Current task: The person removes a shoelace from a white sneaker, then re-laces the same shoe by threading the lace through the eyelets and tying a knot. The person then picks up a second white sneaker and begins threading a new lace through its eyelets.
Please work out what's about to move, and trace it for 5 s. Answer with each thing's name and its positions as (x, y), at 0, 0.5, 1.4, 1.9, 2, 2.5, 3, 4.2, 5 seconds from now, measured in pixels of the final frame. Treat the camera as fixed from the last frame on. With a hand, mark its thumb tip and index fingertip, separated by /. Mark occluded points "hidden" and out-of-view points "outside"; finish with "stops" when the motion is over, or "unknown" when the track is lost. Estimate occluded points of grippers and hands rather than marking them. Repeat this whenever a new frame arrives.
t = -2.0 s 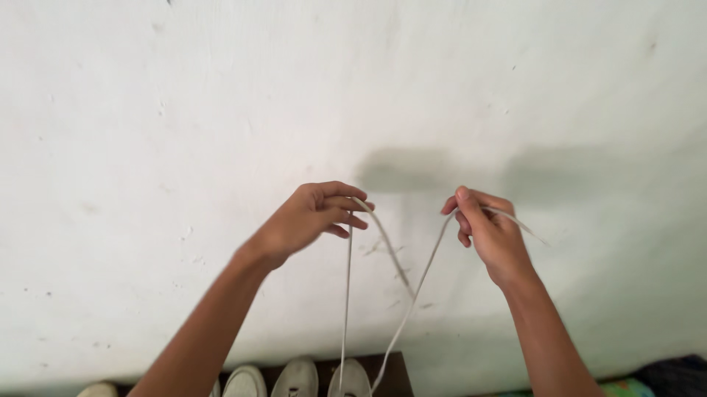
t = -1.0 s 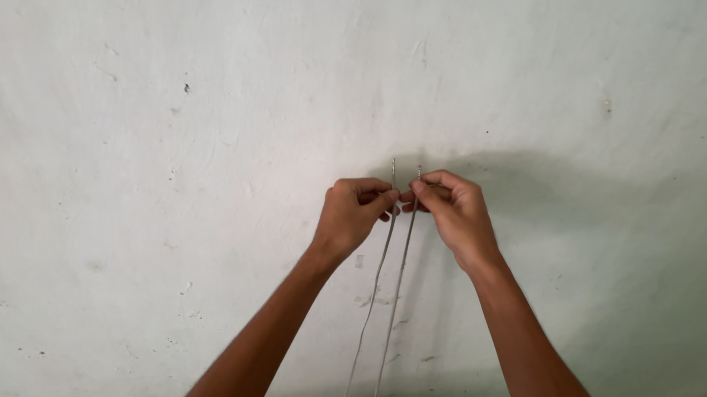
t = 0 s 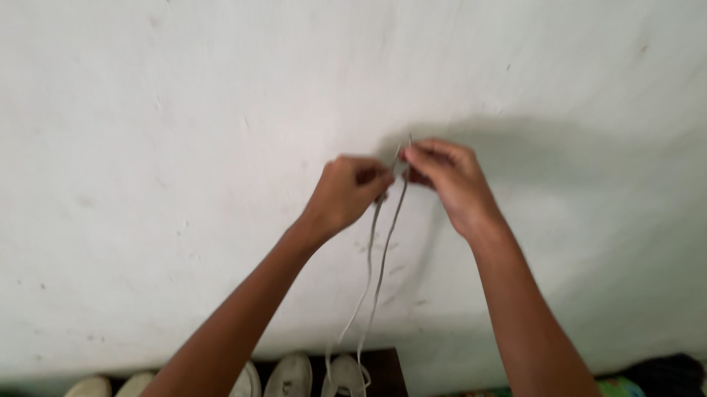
white mesh sneaker with black lining: (345, 382) (345, 382) (331, 376) (319, 375) (318, 375) (319, 377) (339, 372) (349, 384) (354, 391)
white shoelace: (373, 276) (357, 355) (364, 355) (356, 361) (355, 361) (351, 361) (366, 364) (365, 377) (363, 374)
left hand: (390, 177)/(389, 183) (340, 309)/(338, 310) (351, 362)/(351, 360) (349, 370)/(347, 369) (347, 367)/(345, 367) (345, 366)/(344, 370) (366, 372)/(366, 378) (348, 391)/(337, 377) (350, 385)/(341, 396)
right hand: (410, 151)/(401, 157) (414, 313)/(417, 298) (378, 361)/(377, 360) (366, 368)/(364, 367) (365, 367)/(364, 367) (362, 367)/(361, 366) (372, 376)/(372, 370) outside/(399, 386) (386, 391)/(386, 378)

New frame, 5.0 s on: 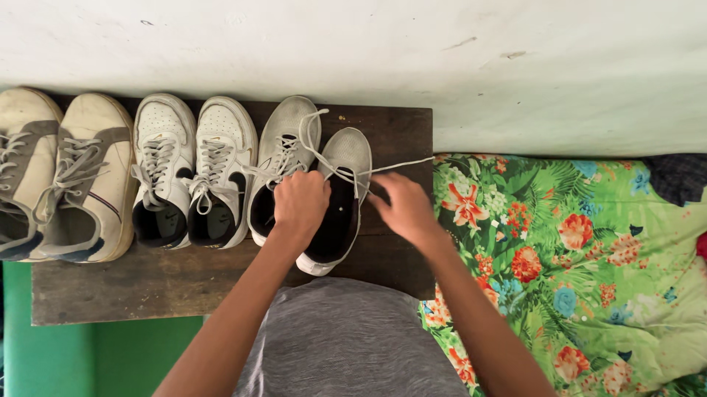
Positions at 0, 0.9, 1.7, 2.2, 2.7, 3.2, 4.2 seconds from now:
white mesh sneaker with black lining: (337, 202) (338, 205) (338, 206) (338, 207) (338, 210) stops
white shoelace: (346, 174) (351, 178) (351, 179) (353, 180) (369, 181) (393, 189) (392, 190)
left hand: (328, 184)/(316, 193) (326, 186)/(317, 193) (327, 183)/(318, 192) (329, 184)/(321, 190) (327, 196)/(319, 198) (383, 158)/(369, 153) (386, 207)/(386, 207)
right hand: (372, 196)/(374, 182) (367, 195)/(369, 191) (366, 194)/(367, 189) (375, 204)/(377, 201) (460, 139)/(457, 142) (456, 148)/(440, 145) (435, 111)/(412, 122)

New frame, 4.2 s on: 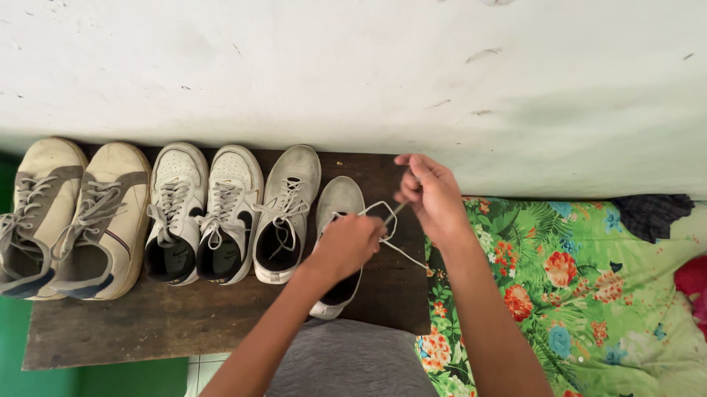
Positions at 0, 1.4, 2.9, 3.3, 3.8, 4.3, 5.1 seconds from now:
white mesh sneaker with black lining: (337, 245) (345, 239) (352, 224) (355, 229) (349, 229) (362, 205) (366, 196)
white shoelace: (383, 221) (337, 208) (353, 207) (365, 207) (357, 205) (359, 184) (365, 168)
left hand: (378, 236)/(379, 237) (325, 218)/(326, 210) (336, 222)/(341, 200) (332, 220)/(337, 201) (319, 205)/(334, 196) (231, 180)/(241, 177) (276, 178)/(281, 168)
right hand: (416, 154)/(398, 163) (350, 213)/(351, 203) (351, 213)/(370, 181) (405, 194)/(403, 176) (381, 200)/(369, 197) (399, 189)/(391, 189) (405, 179)/(397, 173)

